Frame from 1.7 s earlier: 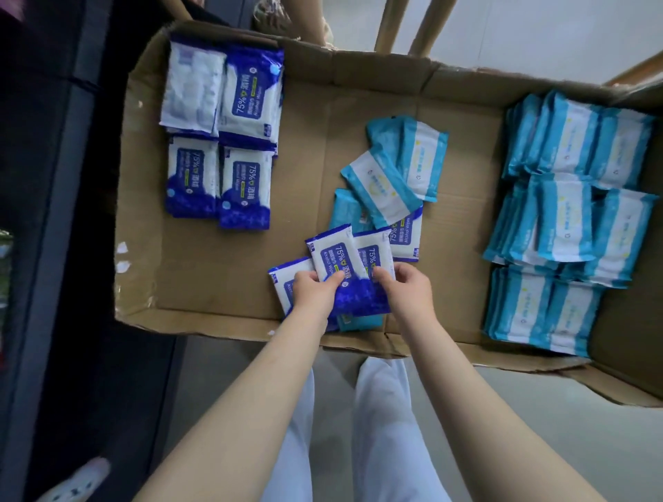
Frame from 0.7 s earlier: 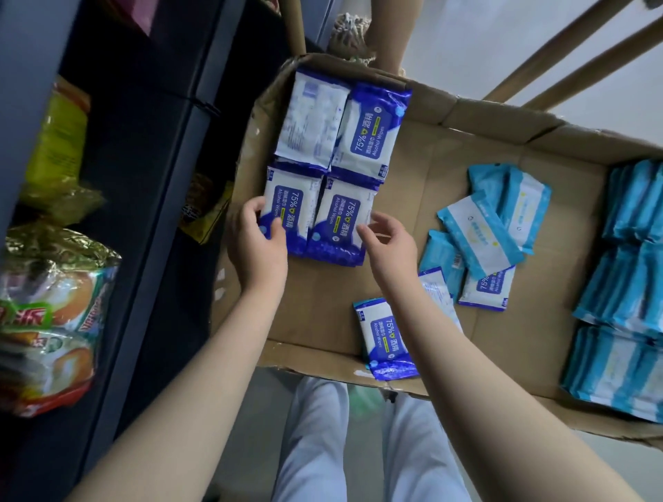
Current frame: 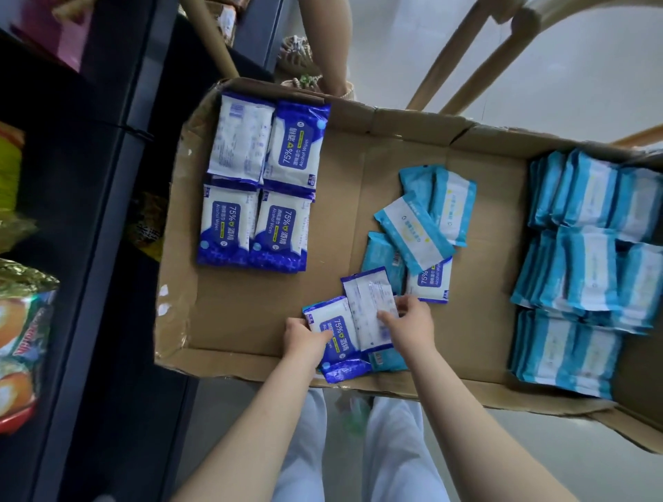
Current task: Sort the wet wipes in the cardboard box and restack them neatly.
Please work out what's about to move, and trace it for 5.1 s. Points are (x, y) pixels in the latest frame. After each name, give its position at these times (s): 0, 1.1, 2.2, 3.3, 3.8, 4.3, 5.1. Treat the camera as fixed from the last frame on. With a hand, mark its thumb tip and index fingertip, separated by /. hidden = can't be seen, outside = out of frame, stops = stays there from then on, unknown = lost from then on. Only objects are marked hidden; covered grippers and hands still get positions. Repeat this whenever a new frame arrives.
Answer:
dark blue wet wipes pack: (335, 333) (225, 223) (221, 227) stops
dark blue wet wipes pack: (371, 307) (271, 225) (281, 227) stops
teal wet wipes pack: (382, 258) (382, 258) (384, 265) (560, 352) (555, 348) stops
teal wet wipes pack: (413, 233) (413, 233) (410, 232) (608, 365) (602, 366) stops
teal wet wipes pack: hidden (328, 331) (328, 331) (328, 331) (328, 331) (331, 329) (345, 331)
teal wet wipes pack: (387, 358) (387, 358) (387, 358) (387, 358) (387, 358) (366, 328) (366, 336)
left hand: (330, 328)/(309, 323) (197, 210)/(191, 199) (381, 264)/(366, 259) (550, 346)/(546, 340) (447, 329)/(443, 320) (339, 330)/(309, 331) (347, 338)/(351, 333)
right hand: (377, 312)/(387, 303) (289, 228)/(301, 218) (427, 240)/(433, 241) (619, 385)/(637, 387) (575, 368)/(581, 363) (399, 343)/(408, 327) (384, 343)/(394, 351)

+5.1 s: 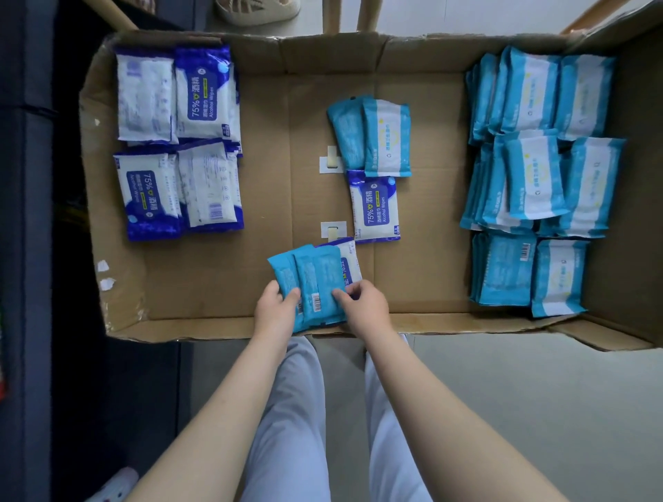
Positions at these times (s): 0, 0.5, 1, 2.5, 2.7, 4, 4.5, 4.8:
teal wet wipes pack: (288, 279) (384, 268) (515, 271) (518, 263) stops
teal wet wipes pack: (322, 285) (459, 260) (559, 275) (566, 281) stops
teal wet wipes pack: (348, 131) (348, 131) (348, 131) (345, 134) (347, 132) (519, 94) stops
teal wet wipes pack: (386, 138) (386, 138) (386, 138) (383, 145) (383, 147) (587, 99) stops
dark blue wet wipes pack: (348, 261) (348, 261) (348, 261) (348, 261) (348, 261) (348, 261) (346, 273) (344, 277)
left hand: (294, 286)/(297, 281) (379, 270)/(381, 261) (518, 270)/(514, 257) (355, 132)/(339, 136) (357, 136)/(347, 139) (450, 118)/(457, 104) (339, 262)/(320, 254) (341, 266)/(320, 260)
right hand: (334, 288)/(345, 294) (483, 274)/(481, 265) (586, 284)/(585, 278) (397, 147)/(405, 147) (398, 152)/(409, 151) (589, 113)/(602, 103) (397, 201)/(408, 198) (380, 217)/(393, 214)

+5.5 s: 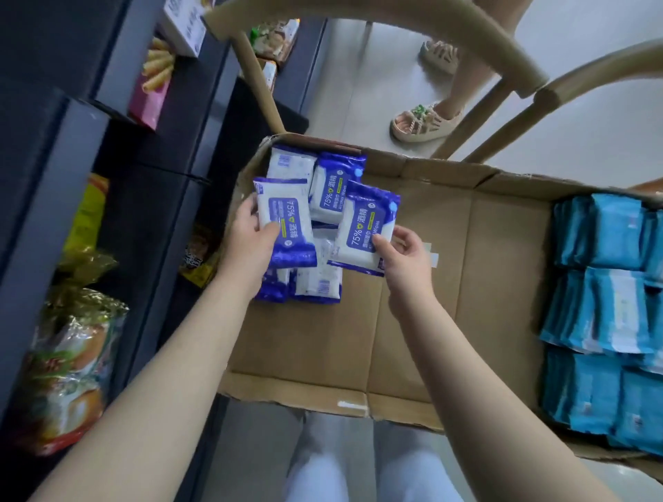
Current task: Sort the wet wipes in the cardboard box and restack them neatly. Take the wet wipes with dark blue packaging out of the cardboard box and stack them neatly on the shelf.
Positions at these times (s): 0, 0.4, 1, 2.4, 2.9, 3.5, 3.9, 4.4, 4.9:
dark blue wet wipes pack: (273, 284) (273, 284) (268, 259) hidden hidden hidden hidden hidden hidden
dark blue wet wipes pack: (286, 221) (293, 182) (287, 183) stops
dark blue wet wipes pack: (365, 228) (339, 182) stops
left hand: (275, 223)/(269, 194) (276, 181)/(271, 177) (272, 277)/(246, 271) unknown
right hand: (374, 237)/(382, 230) (343, 185)/(355, 186) (323, 260)/(338, 262) unknown

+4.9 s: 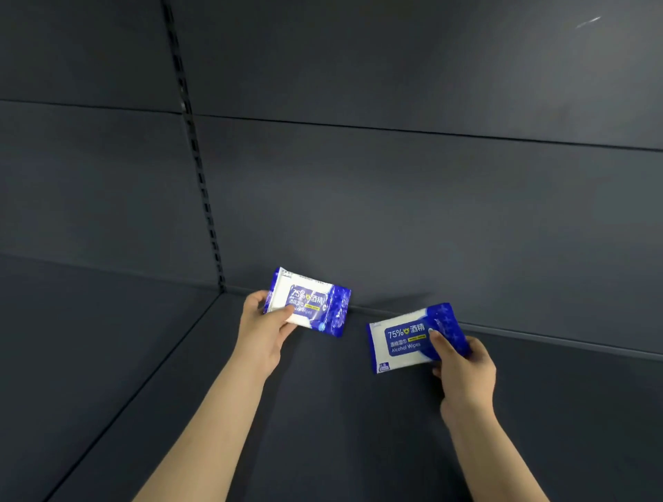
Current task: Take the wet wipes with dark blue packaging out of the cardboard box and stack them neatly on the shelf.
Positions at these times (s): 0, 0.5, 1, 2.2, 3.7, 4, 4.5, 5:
dark blue wet wipes pack: (309, 302) (318, 289) (320, 277) hidden hidden hidden hidden hidden
dark blue wet wipes pack: (416, 337) (360, 314) (324, 301) (325, 288) stops
left hand: (291, 311)/(279, 297) (288, 288)/(292, 291) (303, 298)/(292, 283) (309, 308)/(298, 299) outside outside outside outside
right hand: (436, 330)/(445, 336) (376, 320)/(380, 312) (345, 299)/(354, 308) (448, 331)/(446, 331) unknown

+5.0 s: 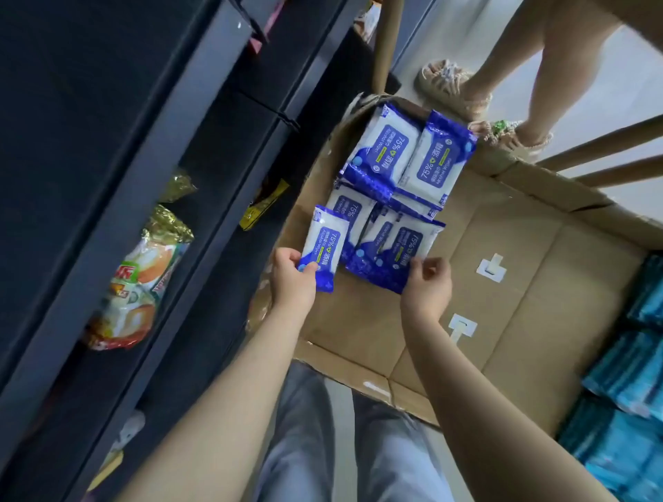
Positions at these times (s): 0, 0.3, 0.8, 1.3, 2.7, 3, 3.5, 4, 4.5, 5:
dark blue wet wipes pack: (324, 247) (275, 296) outside hidden hidden hidden hidden hidden hidden hidden
dark blue wet wipes pack: (407, 250) (390, 279) hidden hidden hidden hidden hidden hidden hidden hidden
left hand: (311, 262)/(299, 256) (265, 314)/(252, 279) outside unknown
right hand: (419, 258)/(418, 266) (419, 278)/(413, 274) unknown

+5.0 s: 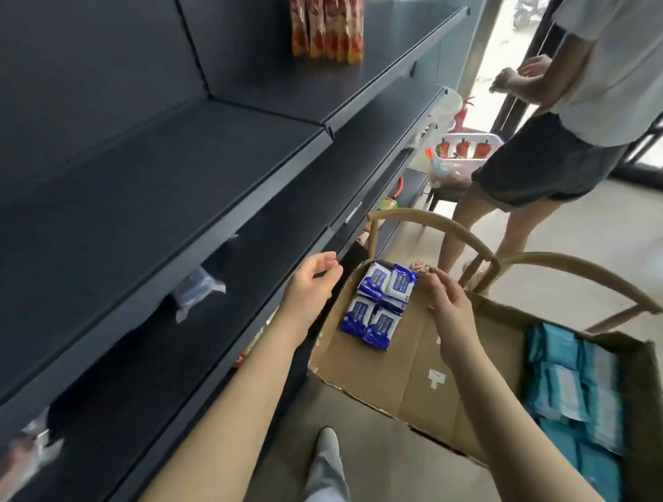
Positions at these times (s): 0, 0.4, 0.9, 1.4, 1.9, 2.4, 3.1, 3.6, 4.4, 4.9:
dark blue wet wipes pack: (357, 316) (357, 316) (360, 312) (360, 314) (358, 326) (345, 315) (184, 309) outside outside outside
dark blue wet wipes pack: (382, 327) (382, 327) (382, 325) (382, 325) (389, 330) (405, 297) (308, 230) outside outside outside
left hand: (337, 265)/(336, 253) (358, 302)/(357, 299) (359, 316)/(344, 307) (362, 322)/(345, 311) (354, 325)/(349, 324) (344, 319)/(330, 306) (183, 329)/(160, 324) outside outside outside
right hand: (430, 274)/(429, 266) (419, 315)/(420, 315) (386, 328)/(392, 333) (382, 330)/(391, 331) (391, 332)/(392, 327) (402, 298)/(410, 295) (319, 226)/(318, 222) outside outside outside

